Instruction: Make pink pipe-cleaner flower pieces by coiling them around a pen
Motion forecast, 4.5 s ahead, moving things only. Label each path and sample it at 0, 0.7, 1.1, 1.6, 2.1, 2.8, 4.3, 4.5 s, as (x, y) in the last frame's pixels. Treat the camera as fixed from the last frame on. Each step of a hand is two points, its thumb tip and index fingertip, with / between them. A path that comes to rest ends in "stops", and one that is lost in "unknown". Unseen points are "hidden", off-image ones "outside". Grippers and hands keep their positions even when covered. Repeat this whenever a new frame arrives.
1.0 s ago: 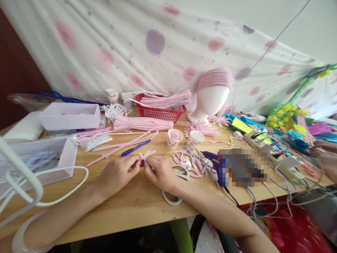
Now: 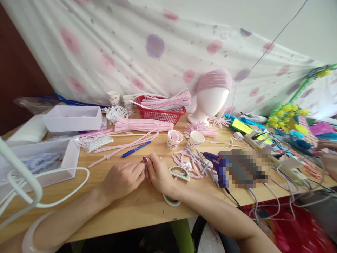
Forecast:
small pink pipe-cleaner flower: (145, 162) (146, 160) (143, 155) (141, 155) (142, 157) (142, 159) (143, 158) (143, 162)
left hand: (142, 167)/(139, 175) (147, 161)/(147, 168) (142, 154)/(144, 161) (142, 153)/(142, 161) (143, 155)/(140, 165) (142, 156)/(139, 163) (143, 161)/(143, 165) (146, 163)/(144, 167)
right hand: (145, 158)/(146, 168) (149, 156)/(150, 159) (147, 159)/(144, 155) (144, 160)/(141, 155) (145, 159)/(140, 158) (143, 164)/(140, 157) (145, 162)/(146, 154) (143, 156)/(143, 158)

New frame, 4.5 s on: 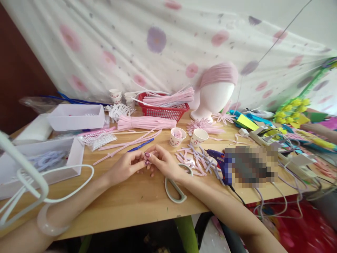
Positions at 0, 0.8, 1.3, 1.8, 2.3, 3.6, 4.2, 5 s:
left hand: (150, 161)/(147, 165) (146, 162)/(148, 166) (149, 158)/(150, 168) (150, 157)/(144, 171) (147, 152)/(148, 162) (147, 157)/(140, 167) (152, 157)/(150, 161) (151, 165)/(147, 167)
right hand: (146, 154)/(147, 155) (149, 153)/(153, 158) (154, 153)/(155, 157) (153, 157)/(155, 160) (152, 158)/(149, 153) (150, 160)/(151, 154) (152, 161)/(145, 153) (157, 164)/(149, 154)

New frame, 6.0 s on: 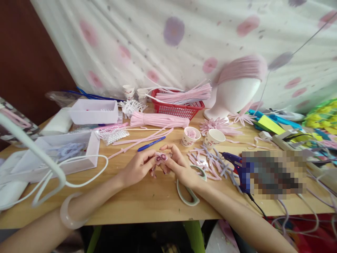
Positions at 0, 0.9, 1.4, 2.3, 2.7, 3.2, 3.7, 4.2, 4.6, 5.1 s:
small pink pipe-cleaner flower: (161, 157) (163, 159) (161, 155) (164, 156) (164, 152) (167, 145) (165, 149) (165, 150) (164, 151) (164, 155)
left hand: (164, 158)/(162, 165) (165, 153)/(160, 166) (161, 149)/(157, 162) (164, 153)/(160, 165) (164, 152)/(160, 166) (168, 145)/(167, 155) (162, 153)/(163, 155) (163, 152)/(162, 156) (162, 148)/(161, 158) (159, 155)/(157, 159)
right hand: (163, 156)/(163, 152) (168, 163)/(169, 159) (165, 155)/(166, 165) (167, 153)/(169, 160) (169, 152)/(168, 158) (170, 142)/(172, 153) (168, 144)/(169, 156) (166, 144)/(169, 158) (165, 149)/(164, 161) (163, 157)/(168, 164)

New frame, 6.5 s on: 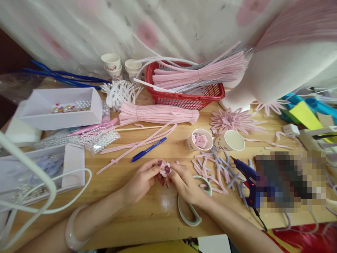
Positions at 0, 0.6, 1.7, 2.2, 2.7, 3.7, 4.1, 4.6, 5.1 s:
small pink pipe-cleaner flower: (165, 169) (161, 168) (162, 173) (159, 167) (156, 175) (156, 171) (157, 169) (160, 173) (161, 180)
left hand: (165, 164)/(165, 171) (159, 162)/(158, 167) (159, 170)/(157, 180) (153, 163)/(156, 172) (180, 180)/(188, 170) (157, 173)/(156, 169) (155, 166)/(157, 166) (165, 172)/(161, 171) (164, 186)/(160, 180)
right hand: (166, 167)/(166, 184) (164, 172)/(163, 181) (165, 170)/(168, 187) (164, 172)/(160, 176) (164, 180)/(162, 185) (167, 174)/(155, 169) (169, 178)/(157, 175) (163, 180)/(164, 179) (165, 183)/(164, 182)

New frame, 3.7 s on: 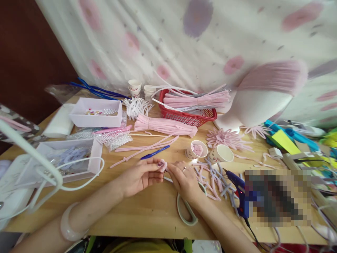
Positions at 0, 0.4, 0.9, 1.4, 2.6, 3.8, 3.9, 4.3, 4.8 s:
small pink pipe-cleaner flower: (163, 166) (163, 166) (164, 169) (165, 174) (161, 166) (161, 170) (161, 170) (162, 168) (156, 155)
scissors with pale green handles: (185, 197) (185, 197) (185, 197) (185, 197) (194, 202) (170, 183) (171, 183) (180, 181) (176, 183)
left hand: (164, 166)/(163, 164) (160, 165)/(163, 164) (168, 169)/(166, 169) (168, 176)/(165, 174) (156, 165)/(159, 167) (157, 173)/(162, 174) (157, 173)/(162, 175) (158, 171)/(163, 171) (156, 154)/(150, 151)
right hand: (170, 170)/(162, 165) (172, 173)/(164, 168) (168, 172)/(168, 174) (169, 176)/(167, 178) (205, 213)/(203, 200) (170, 192)/(168, 177) (171, 193)/(169, 179) (177, 187)/(177, 178) (179, 188)/(175, 184)

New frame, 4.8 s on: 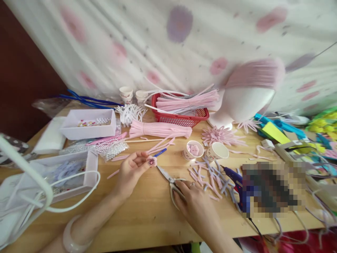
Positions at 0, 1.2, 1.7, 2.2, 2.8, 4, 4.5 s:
small pink pipe-cleaner flower: (152, 162) (163, 167) (163, 170) (164, 172) (163, 172) (196, 150) (196, 150)
left hand: (152, 161)/(146, 158) (161, 163)/(162, 171) (163, 167)/(160, 175) (163, 166)/(162, 177) (160, 165)/(160, 174) (164, 167)/(159, 174) (167, 172)/(161, 177)
right hand: (178, 192)/(175, 188) (167, 164)/(167, 175) (167, 166)/(165, 179) (168, 169)/(164, 182) (168, 171)/(168, 180) (201, 143)/(199, 142) unknown

